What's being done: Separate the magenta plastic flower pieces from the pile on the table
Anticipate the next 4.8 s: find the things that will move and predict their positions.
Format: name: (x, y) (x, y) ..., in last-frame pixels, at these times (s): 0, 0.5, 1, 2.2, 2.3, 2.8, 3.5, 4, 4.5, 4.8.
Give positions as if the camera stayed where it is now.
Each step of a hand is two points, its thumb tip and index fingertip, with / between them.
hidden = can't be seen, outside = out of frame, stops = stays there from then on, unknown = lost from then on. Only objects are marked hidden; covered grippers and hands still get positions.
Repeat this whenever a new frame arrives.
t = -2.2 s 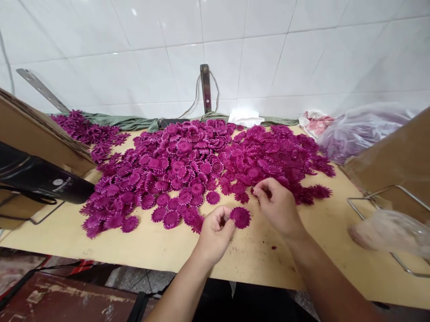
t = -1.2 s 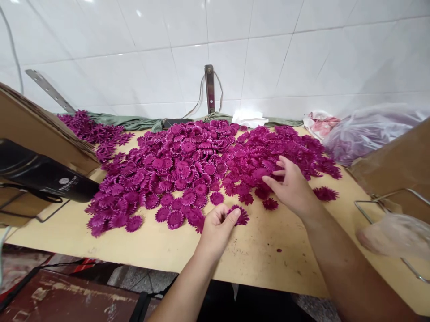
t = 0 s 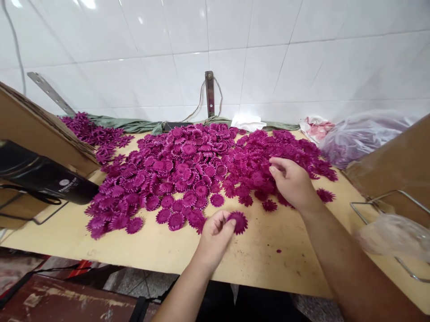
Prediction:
magenta plastic flower stack: (237, 223) (240, 215) (243, 223) (241, 214) (240, 214) (239, 213) (233, 213) stops
left hand: (241, 218)/(235, 226) (243, 208)/(234, 222) (246, 218)/(238, 224) (244, 213)/(240, 220) (244, 209)/(236, 221) (242, 209)/(241, 219) (239, 211)/(232, 224) (241, 213)/(237, 220) (235, 213)/(232, 215) (237, 207)/(226, 220)
right hand: (269, 167)/(265, 161) (239, 215)/(239, 208) (273, 175)/(266, 173) (263, 182)/(257, 174) (247, 198)/(241, 195) (240, 214)/(236, 209) (237, 217)/(236, 215) (240, 209)/(238, 213) (267, 181)/(264, 183) (255, 184)/(250, 177)

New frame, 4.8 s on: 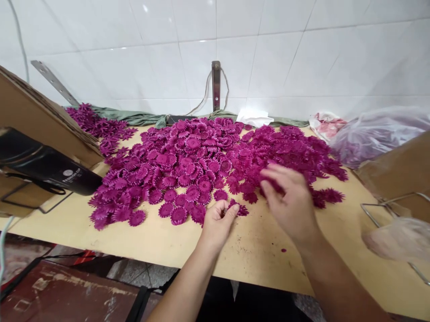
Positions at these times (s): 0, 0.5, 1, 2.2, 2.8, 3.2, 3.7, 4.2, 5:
magenta plastic flower stack: (239, 209) (242, 210) (239, 210) (246, 210) (252, 208) (234, 225) (234, 217) (259, 211) hidden
left hand: (242, 203)/(230, 217) (245, 212)/(246, 215) (238, 212)/(237, 216) (242, 215)/(252, 210) (248, 210)/(250, 213) (237, 223)/(229, 234) (236, 223)/(239, 213) (261, 215)/(252, 217) (248, 183)/(240, 180)
right hand: (262, 181)/(256, 173) (245, 204)/(243, 207) (279, 179)/(277, 182) (241, 212)/(239, 203) (257, 195)/(253, 197) (293, 180)/(291, 182) (267, 200)/(266, 198) (257, 205)/(261, 216) (270, 182)/(266, 180)

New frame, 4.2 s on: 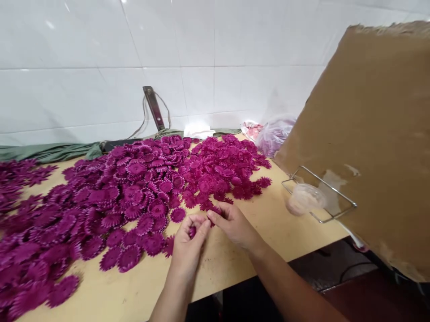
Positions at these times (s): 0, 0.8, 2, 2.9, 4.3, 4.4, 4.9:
magenta plastic flower stack: hidden hidden (199, 214) (191, 218) (195, 220) (197, 219) (198, 218)
left hand: (210, 221)/(205, 225) (195, 194)/(190, 194) (205, 213)/(205, 221) (197, 218)/(193, 218) (200, 213)/(191, 232) (199, 210)/(190, 229) (202, 220)/(198, 228)
right hand: (205, 212)/(213, 221) (215, 187)/(212, 186) (200, 206)/(199, 211) (189, 221)/(197, 222) (217, 180)/(219, 180) (217, 184)/(219, 191) (202, 210)/(203, 217)

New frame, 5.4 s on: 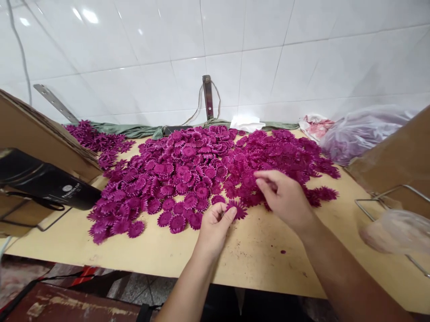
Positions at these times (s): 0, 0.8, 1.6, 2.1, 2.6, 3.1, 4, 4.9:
magenta plastic flower stack: (236, 210) (240, 224) (241, 210) (235, 210) (235, 214) (239, 210) (235, 215) hidden
left hand: (238, 206)/(232, 217) (246, 214)/(242, 215) (243, 212)/(239, 213) (240, 211)/(233, 202) (240, 207)/(231, 221) (238, 207)/(232, 216) (237, 205)/(229, 219) (239, 191)/(240, 185)
right hand: (256, 181)/(250, 177) (267, 173)/(264, 163) (247, 206)/(239, 208) (271, 174)/(264, 166) (237, 217)/(236, 208) (257, 188)/(258, 192) (242, 214)/(241, 209) (257, 198)/(260, 196)

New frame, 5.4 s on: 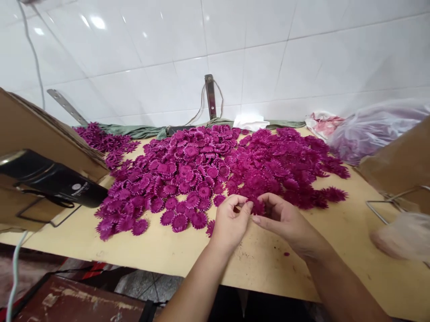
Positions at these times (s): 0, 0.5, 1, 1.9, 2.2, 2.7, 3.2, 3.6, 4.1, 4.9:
thick magenta plastic flower stack: hidden hidden hidden (219, 190) (234, 193) (250, 172) (260, 179) (226, 173) (238, 181) (250, 220)
left hand: (252, 203)/(252, 208) (254, 203)/(243, 217) (237, 173)/(235, 162) (194, 188)/(195, 175) (232, 199)/(233, 187) (250, 175)/(251, 164) (268, 185)/(263, 171) (233, 164)/(232, 175) (246, 175)/(243, 178) (264, 211)/(255, 222)
right hand: (250, 215)/(254, 209) (247, 218)/(248, 216) (285, 175)/(286, 160) (225, 192)/(220, 196) (237, 191)/(237, 202) (257, 168)/(266, 182) (262, 169)/(262, 186) (273, 166)/(281, 187) (273, 166)/(269, 160) (267, 180)/(260, 188)

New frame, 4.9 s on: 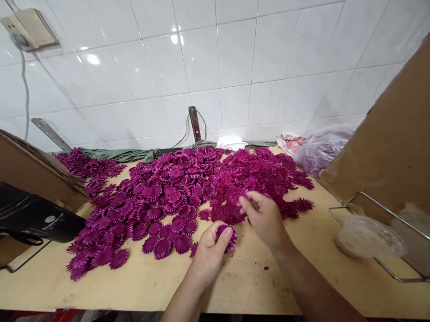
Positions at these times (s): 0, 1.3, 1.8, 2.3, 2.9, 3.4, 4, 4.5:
thick magenta plastic flower stack: (226, 236) (224, 231) (227, 224) (218, 228) (222, 233) (221, 232) (217, 227) (218, 227)
left hand: (237, 225)/(232, 238) (233, 225)/(233, 223) (233, 218)/(234, 229) (225, 216)/(221, 230) (229, 224)/(230, 225) (218, 212)/(224, 234) (227, 221)/(226, 221) (220, 217)/(222, 223)
right hand: (241, 197)/(237, 205) (245, 186)/(247, 176) (228, 219)/(225, 226) (236, 196)/(240, 180) (243, 184)/(245, 177) (219, 224)/(217, 228) (237, 196)/(229, 194) (225, 213)/(221, 206)

